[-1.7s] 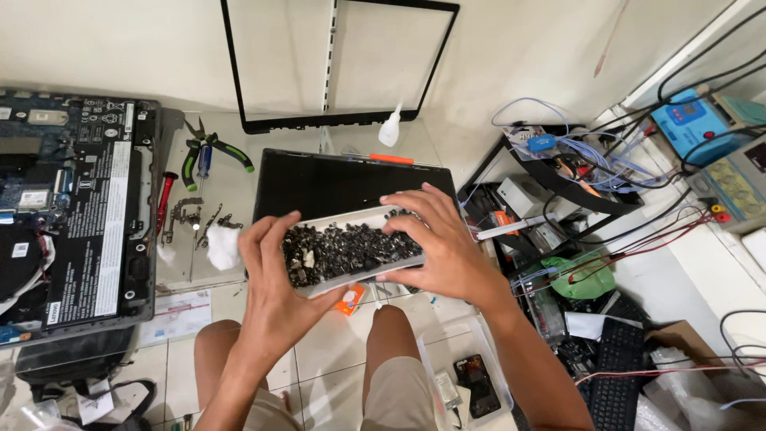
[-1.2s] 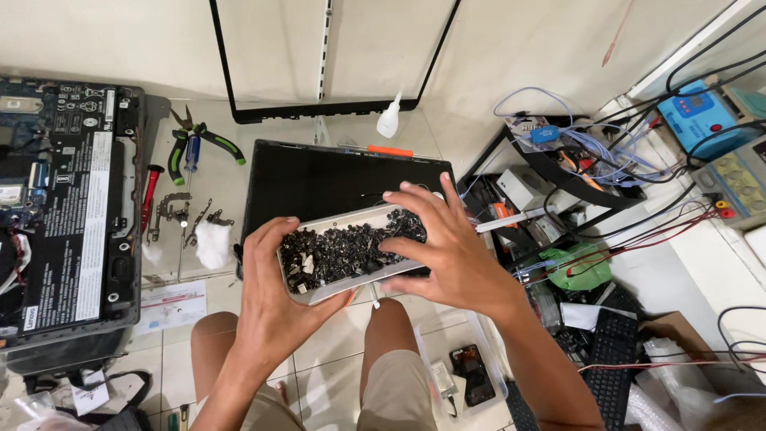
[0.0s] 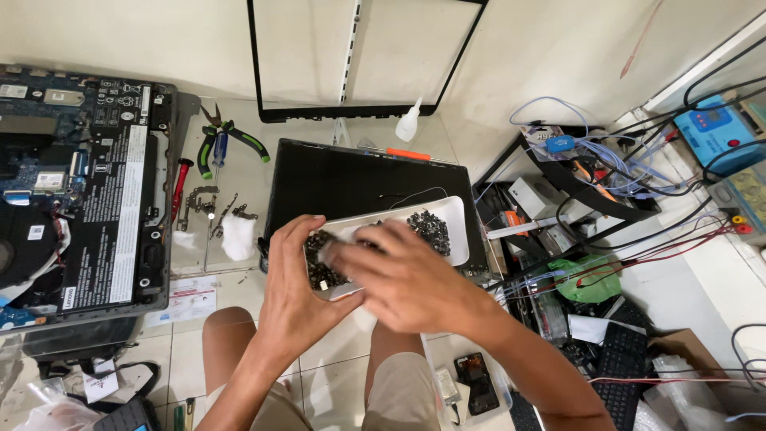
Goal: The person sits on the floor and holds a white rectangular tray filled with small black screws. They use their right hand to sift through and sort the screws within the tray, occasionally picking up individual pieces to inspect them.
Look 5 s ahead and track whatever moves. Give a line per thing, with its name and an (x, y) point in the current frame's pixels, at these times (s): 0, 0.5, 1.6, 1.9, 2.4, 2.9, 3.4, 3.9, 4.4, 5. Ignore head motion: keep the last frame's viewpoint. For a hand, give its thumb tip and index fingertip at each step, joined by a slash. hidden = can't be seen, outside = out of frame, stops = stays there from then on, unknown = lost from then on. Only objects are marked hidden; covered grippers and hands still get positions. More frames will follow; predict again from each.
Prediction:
white rectangular tray of small black screws: (383, 244) (382, 245) (381, 245) (384, 245) (383, 245) (382, 242) (366, 244) (344, 256) (343, 251) (349, 244)
left hand: (359, 282)/(318, 222) (358, 278)/(319, 223) (367, 278)/(319, 222) (350, 278)/(320, 223) (360, 282)/(314, 224) (357, 285)/(314, 223) (348, 285)/(288, 216) (324, 299)/(276, 220) (326, 298)/(275, 219) (328, 288)/(275, 216)
right hand: (363, 292)/(338, 266) (375, 304)/(345, 289) (386, 270)/(357, 241) (362, 299)/(335, 296) (356, 289)/(316, 285) (360, 285)/(314, 281) (337, 314)/(328, 291) (341, 296)/(322, 297) (343, 288)/(325, 287) (347, 282)/(335, 277)

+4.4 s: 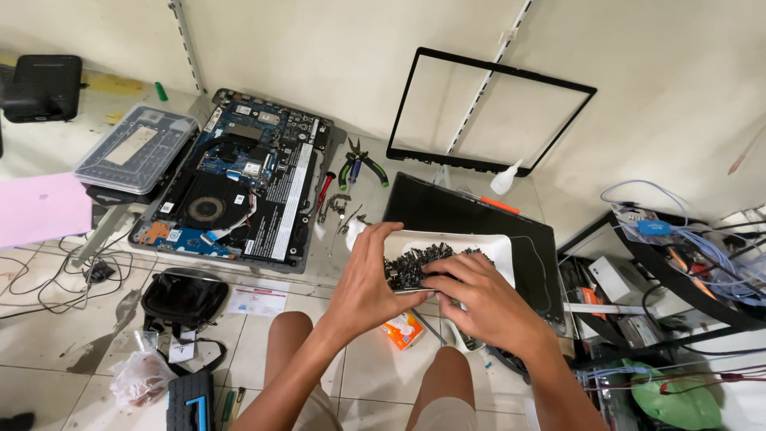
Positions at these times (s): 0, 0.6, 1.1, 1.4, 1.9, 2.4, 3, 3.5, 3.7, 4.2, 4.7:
white rectangular tray of small black screws: (446, 262) (451, 258) (455, 263) (461, 271) (477, 266) (456, 247) (439, 274) (437, 281) (435, 286) (436, 291) (437, 293)
left hand: (423, 297)/(401, 225) (425, 291)/(401, 222) (428, 298)/(415, 222) (436, 305)/(419, 238) (451, 297)/(418, 214) (419, 237)/(440, 232) (427, 240)/(457, 261) (418, 254)/(430, 272) (413, 257)/(425, 273) (417, 261)/(419, 274) (417, 261)/(428, 275)
right hand: (439, 293)/(424, 288) (443, 289)/(433, 284) (453, 292)/(442, 289) (460, 303)/(458, 287) (503, 310)/(526, 240) (461, 335)/(517, 262) (459, 359)/(469, 278) (448, 377)/(444, 305) (462, 377)/(452, 305) (491, 266)/(462, 252) (440, 320)/(426, 287)

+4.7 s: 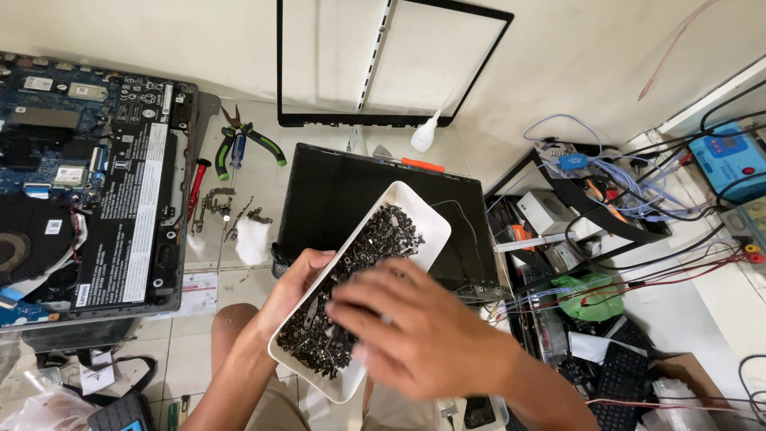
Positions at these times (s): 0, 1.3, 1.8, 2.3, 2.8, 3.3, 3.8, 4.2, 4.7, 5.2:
left hand: (329, 256)/(343, 272) (334, 261)/(348, 283) (331, 261)/(346, 275) (330, 261)/(341, 274) (334, 261)/(342, 276) (330, 263)/(341, 277) (327, 261)/(344, 278) (325, 264)/(345, 275) (328, 263)/(344, 274) (322, 244)/(365, 275)
right hand: (353, 352)/(330, 311) (353, 410)/(337, 309) (399, 364)/(384, 312) (388, 306)/(363, 270) (386, 355)/(357, 324) (442, 268)/(416, 257) (451, 260)/(413, 246) (469, 246)/(431, 243) (463, 256)/(439, 243) (401, 296)/(407, 292)

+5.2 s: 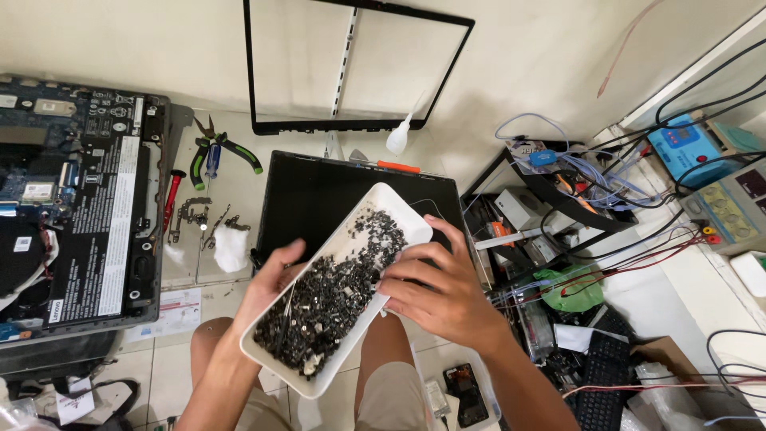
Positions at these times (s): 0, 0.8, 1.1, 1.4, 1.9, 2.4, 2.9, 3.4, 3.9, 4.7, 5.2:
white rectangular tray of small black screws: (337, 290) (354, 254) (352, 258) (348, 261) stops
thin metal pick tool: (287, 315) (309, 243) (307, 249) (304, 256) hidden hidden hidden hidden (393, 255) (390, 275) (388, 266)
left hand: (299, 248)/(343, 276) (321, 294)/(264, 210) (329, 302)/(281, 221) (328, 302)/(281, 234) (327, 303)/(281, 238) (328, 302)/(282, 239) (328, 301)/(282, 239) (328, 303)/(279, 240) stops
right hand: (376, 292)/(382, 288) (377, 278)/(375, 285) (372, 278)/(370, 286) (367, 283)/(369, 285) (302, 332)/(279, 281) (356, 330)/(350, 275) (384, 282)/(378, 260) (400, 257)/(384, 252) (410, 249)/(403, 242) (392, 277)/(390, 271) (390, 267)/(389, 260)

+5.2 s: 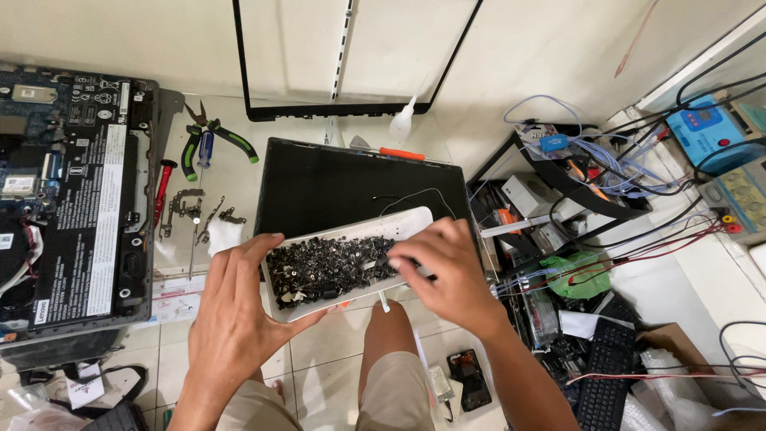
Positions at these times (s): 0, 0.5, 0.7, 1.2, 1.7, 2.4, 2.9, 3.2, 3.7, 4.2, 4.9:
thin metal pick tool: (390, 263) (391, 253) (375, 280) (358, 287) (365, 281) (342, 269) (348, 257) (320, 282) (320, 263) (335, 248) (344, 252)
right hand: (392, 264)/(391, 257) (397, 251)/(397, 249) (386, 283)/(388, 275) (368, 285)/(370, 282) (378, 281)/(380, 280) (352, 267)/(359, 266) (361, 257)/(364, 258) (324, 277)/(330, 281) (324, 259)/(330, 263) (348, 250)/(351, 253) (378, 236)/(376, 218)

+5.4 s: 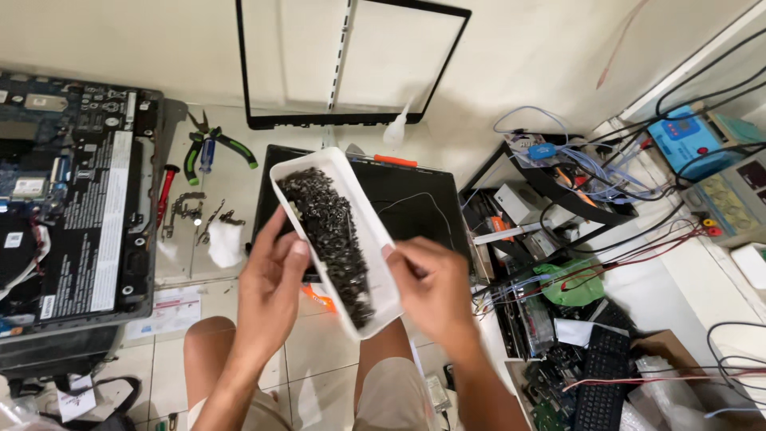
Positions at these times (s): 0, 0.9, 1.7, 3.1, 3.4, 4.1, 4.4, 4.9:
white rectangular tray of small black screws: (339, 243) (354, 236) (346, 248) (346, 250) stops
left hand: (299, 249)/(285, 204) (303, 283)/(330, 203) (254, 235)/(323, 209) (264, 243)/(329, 213) stops
right hand: (389, 252)/(382, 257) (371, 278)/(391, 275) (344, 284)/(335, 240) (437, 242)/(396, 211) (432, 242)/(395, 210) (338, 311)/(330, 262) (326, 348)/(316, 275) (422, 253)/(391, 220)

